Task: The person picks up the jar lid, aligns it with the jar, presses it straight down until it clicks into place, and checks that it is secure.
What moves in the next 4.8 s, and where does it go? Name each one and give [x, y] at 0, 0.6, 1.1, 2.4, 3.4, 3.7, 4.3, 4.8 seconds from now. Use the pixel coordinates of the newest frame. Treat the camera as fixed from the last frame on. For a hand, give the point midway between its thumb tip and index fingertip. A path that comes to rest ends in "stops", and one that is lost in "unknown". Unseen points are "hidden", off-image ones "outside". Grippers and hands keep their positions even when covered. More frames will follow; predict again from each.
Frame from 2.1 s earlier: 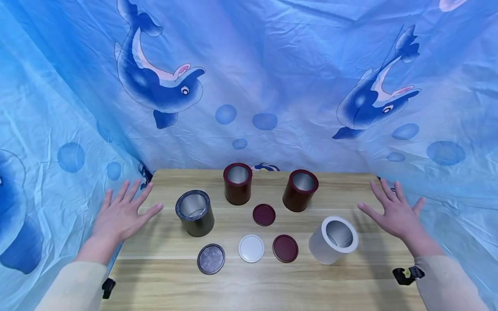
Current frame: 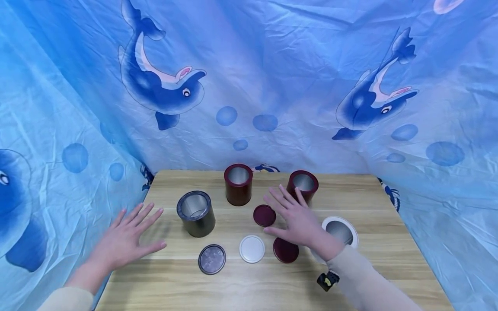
left hand: [156, 228] [168, 245] [177, 257] [191, 265] [196, 265] stops
right hand: [260, 215] [245, 231] [237, 240] unknown

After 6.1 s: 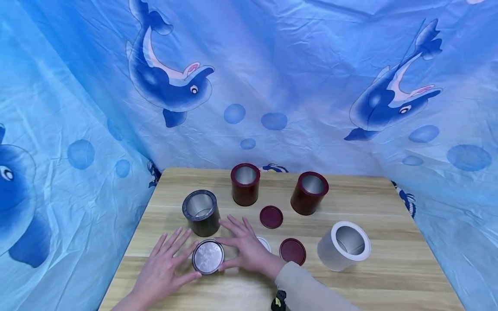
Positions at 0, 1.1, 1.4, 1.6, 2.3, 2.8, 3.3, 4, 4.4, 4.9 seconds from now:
dark gray round lid: [208, 257] [202, 217] [202, 209] [202, 205] [198, 200] [196, 201] stops
left hand: [193, 261] [185, 219] [186, 211] [186, 207] [181, 201] [180, 202] [179, 203] [180, 204] [183, 205] [183, 206]
right hand: [210, 258] [205, 217] [205, 209] [205, 206] [200, 199] [198, 200] unknown

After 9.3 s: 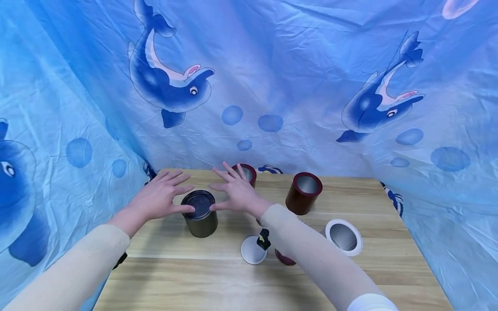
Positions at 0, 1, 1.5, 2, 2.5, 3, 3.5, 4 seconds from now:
left hand: [188, 200] [234, 211] [243, 227] [247, 235] [247, 245] [246, 249] stops
right hand: [204, 198] [246, 207] [259, 221] [263, 233] unknown

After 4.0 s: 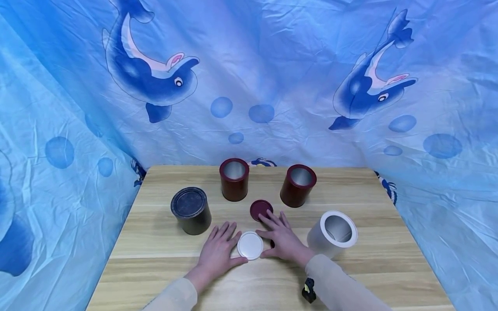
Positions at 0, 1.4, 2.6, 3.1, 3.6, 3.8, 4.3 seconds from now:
white round lid: [251, 245] [251, 244] [257, 226] [263, 215] [278, 203] [284, 201] [304, 201]
left hand: [239, 249] [240, 248] [246, 230] [251, 219] [266, 206] [273, 204] [293, 203]
right hand: [253, 246] [253, 244] [262, 228] [268, 217] [284, 206] [290, 204] [310, 204]

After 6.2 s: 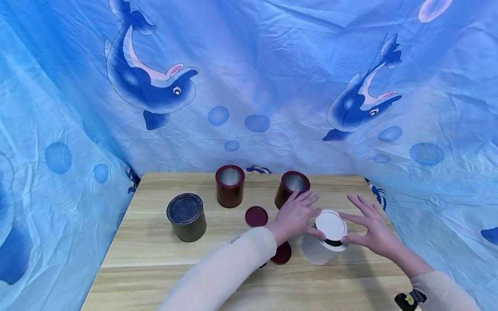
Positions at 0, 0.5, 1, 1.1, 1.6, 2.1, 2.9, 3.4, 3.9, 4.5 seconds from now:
white round lid: [331, 225] [332, 229] [333, 229] [334, 230] [333, 231] [333, 233] stops

